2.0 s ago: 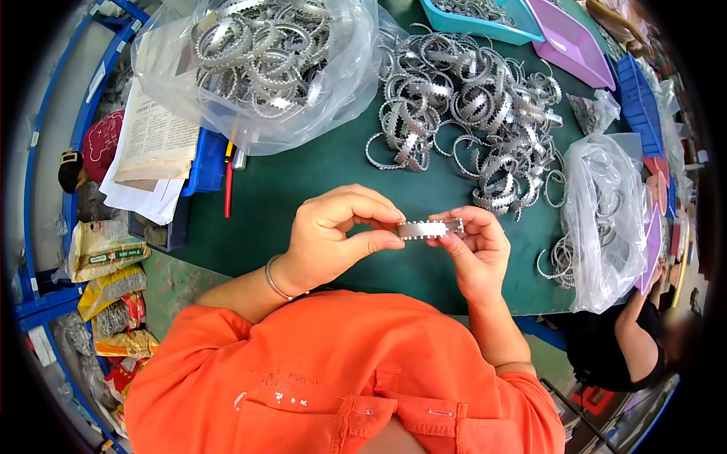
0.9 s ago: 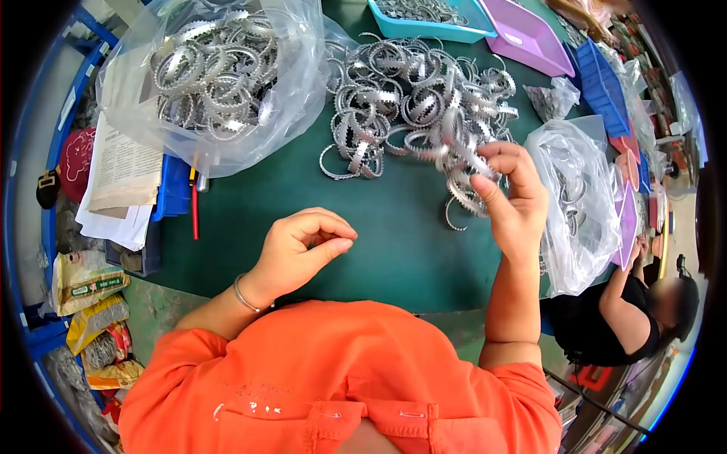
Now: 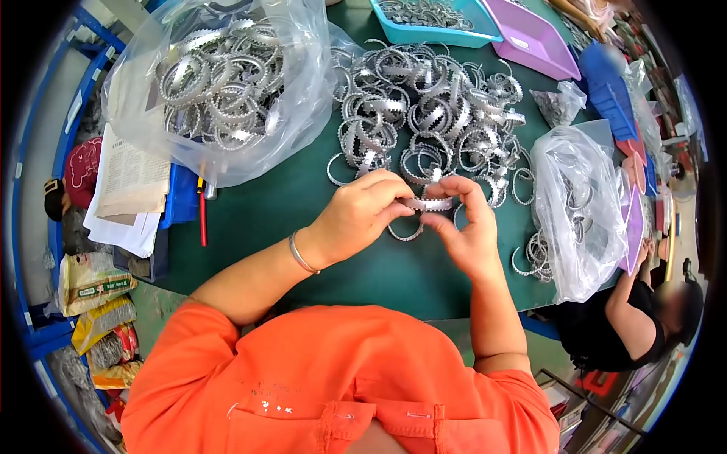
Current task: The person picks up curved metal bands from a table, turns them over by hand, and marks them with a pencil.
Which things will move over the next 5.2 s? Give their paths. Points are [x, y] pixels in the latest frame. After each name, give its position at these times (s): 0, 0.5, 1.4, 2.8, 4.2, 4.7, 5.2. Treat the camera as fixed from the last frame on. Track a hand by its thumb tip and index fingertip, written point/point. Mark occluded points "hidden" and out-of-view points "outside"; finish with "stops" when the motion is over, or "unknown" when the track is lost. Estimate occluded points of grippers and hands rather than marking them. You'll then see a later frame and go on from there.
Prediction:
curved serrated metal band: [429, 204] [435, 204] [374, 223] [368, 221] [374, 236] stops
left hand: [405, 209]/[410, 194] [406, 206]/[415, 190] [360, 243]/[356, 245] [335, 227]/[349, 226] [341, 231]/[359, 230] [345, 234]/[361, 236] [343, 231]/[361, 237]
right hand: [428, 216]/[443, 180] [442, 209]/[449, 195] [456, 62]/[443, 55] [403, 239]/[394, 232] [404, 247]/[402, 227] [416, 228]/[400, 222] [408, 231]/[392, 222]

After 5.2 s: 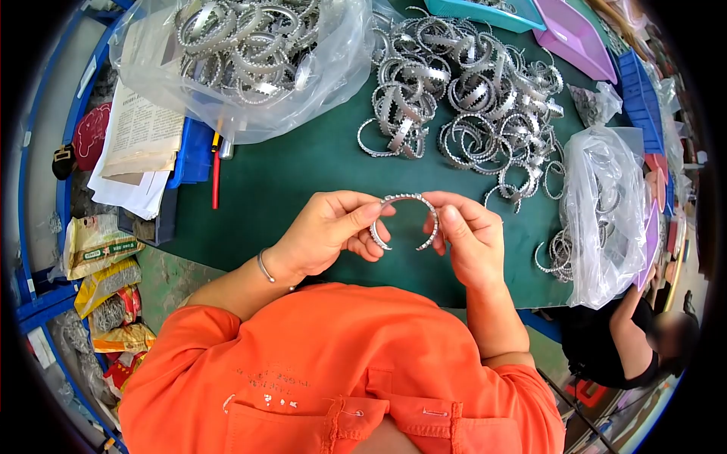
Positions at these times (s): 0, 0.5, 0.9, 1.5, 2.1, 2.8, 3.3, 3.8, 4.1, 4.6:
curved serrated metal band: [404, 209] [405, 211] [404, 211] [403, 204] [411, 198] [412, 197] [407, 198] [405, 220] [399, 220] [419, 214]
left hand: [373, 203]/[391, 211] [370, 200]/[389, 209] [369, 200]/[389, 203] [368, 203]/[374, 168] [381, 231]/[394, 188] [381, 222]/[395, 184] [369, 195]/[383, 184] [375, 218]/[384, 187] [378, 223]/[391, 195] [373, 216]/[382, 189]
right hand: [444, 210]/[427, 199] [439, 216]/[430, 200] [438, 215]/[425, 202] [440, 203]/[426, 207] [453, 199]/[435, 208] [453, 194]/[437, 216] [436, 216]/[434, 200] [423, 246]/[449, 222] [408, 253]/[435, 219] [437, 224]/[444, 201]

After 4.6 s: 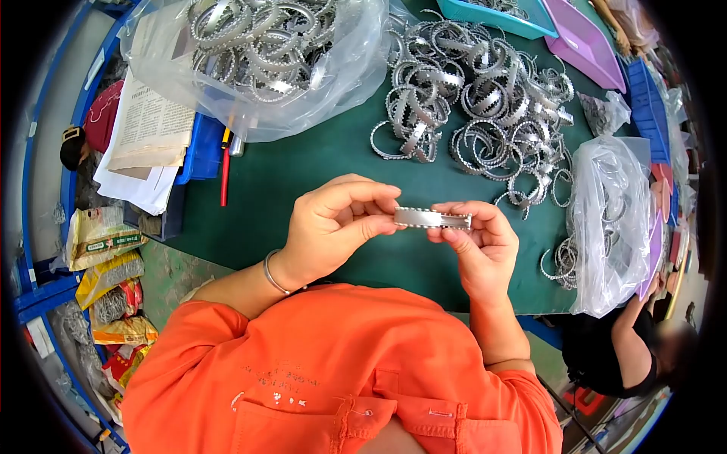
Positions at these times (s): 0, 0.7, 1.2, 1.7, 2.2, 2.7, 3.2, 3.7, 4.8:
curved serrated metal band: [432, 219] outside hidden hidden hidden hidden hidden hidden hidden
curved serrated metal band: hidden [502, 163] [515, 139] [434, 209] [421, 201] [421, 209] [422, 208] [408, 217] [430, 204]
left hand: [386, 219]/[396, 193] [241, 30]/outside [382, 195]/[397, 171] [399, 210]/[410, 200] [388, 206]/[398, 196] [392, 211]/[401, 194] [383, 201]/[403, 193] [390, 202]/[405, 193] [394, 213]/[409, 202]
right hand: [449, 230]/[456, 207] [498, 178]/[503, 164] [531, 135]/[538, 128] [436, 197]/[435, 184] [466, 202]/[447, 196] [456, 216]/[443, 207] [459, 211]/[442, 212] [419, 232]/[420, 222] [471, 202]/[446, 213]

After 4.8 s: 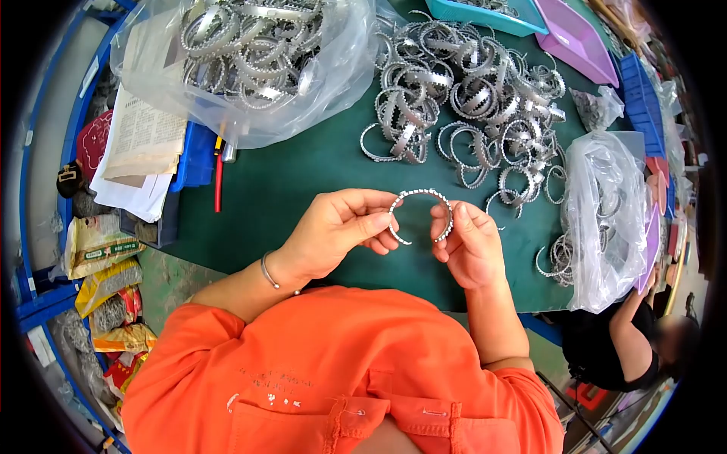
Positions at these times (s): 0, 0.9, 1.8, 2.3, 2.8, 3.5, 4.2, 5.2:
curved serrated metal band: [420, 205] [419, 233] [419, 258] hidden hidden hidden hidden hidden
curved serrated metal band: hidden hidden hidden [490, 158] [495, 141] [498, 154] [405, 206] [409, 214]
left hand: [383, 215]/[399, 203] [383, 225]/[390, 184] [404, 286]/[408, 260] [292, 83]/[287, 38] [389, 214]/[398, 202] [392, 235]/[407, 217] [371, 210]/[377, 205] [368, 210]/[382, 212]
right hand: [461, 202]/[437, 214] [438, 252]/[453, 222] [428, 236]/[418, 213] [492, 171]/[496, 161] [510, 151]/[506, 157] [506, 155]/[499, 140] [472, 202]/[445, 203] [445, 225]/[434, 217]

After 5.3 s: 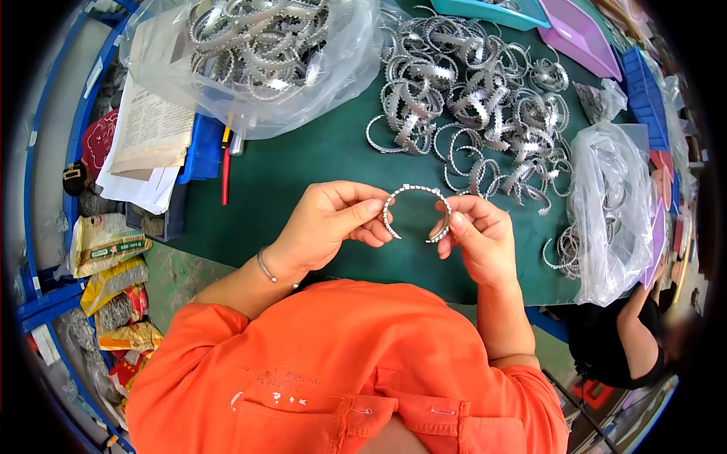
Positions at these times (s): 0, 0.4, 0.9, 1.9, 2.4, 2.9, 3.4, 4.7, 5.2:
curved serrated metal band: [417, 202] [397, 211] [414, 203] [419, 197] [416, 193] [416, 195] [419, 216] hidden hidden
left hand: [375, 199]/[390, 200] [389, 219]/[395, 217] [385, 209]/[388, 181] [384, 218]/[399, 186] [374, 195]/[394, 194] [375, 195]/[392, 212] [379, 212]/[390, 189] [387, 226]/[398, 211] [391, 225]/[404, 212]
right hand: [452, 213]/[440, 205] [439, 215]/[440, 205] [454, 203]/[439, 208] [461, 203]/[439, 208] [453, 212]/[444, 200] [454, 212]/[439, 208] [448, 230]/[467, 194] [491, 187]/[497, 185] [512, 171]/[514, 165]

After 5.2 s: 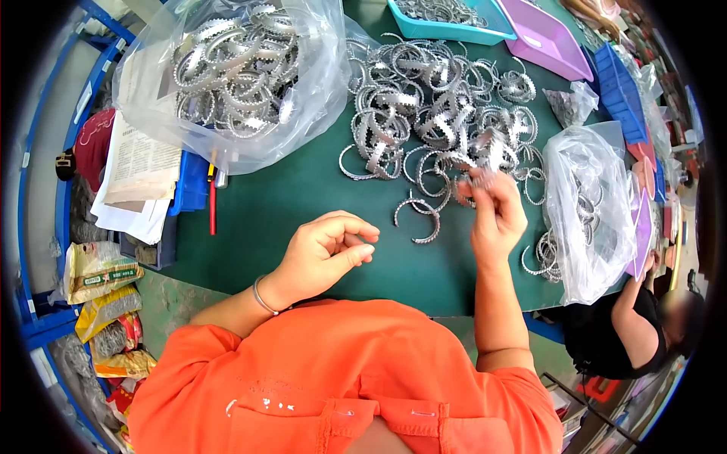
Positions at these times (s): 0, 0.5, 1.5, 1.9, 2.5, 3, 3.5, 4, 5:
curved serrated metal band: [474, 185] [390, 225] [388, 232] [389, 231] [380, 231] [391, 220] [389, 220] [390, 218] [399, 246]
left hand: [364, 247]/[374, 234] [358, 236]/[367, 222] [359, 239]/[371, 222] [352, 229]/[371, 222] [368, 242]/[376, 233] [354, 223]/[370, 220] [350, 222]/[367, 218] [351, 224]/[367, 212] [355, 248]/[358, 231]
right hand: [477, 187]/[477, 180] [427, 229]/[415, 233] [421, 234]/[411, 223] [423, 229]/[409, 227] [379, 256]/[382, 245] [431, 219]/[419, 229] [427, 219]/[415, 229] [430, 223]/[414, 226] [419, 248]/[415, 230]

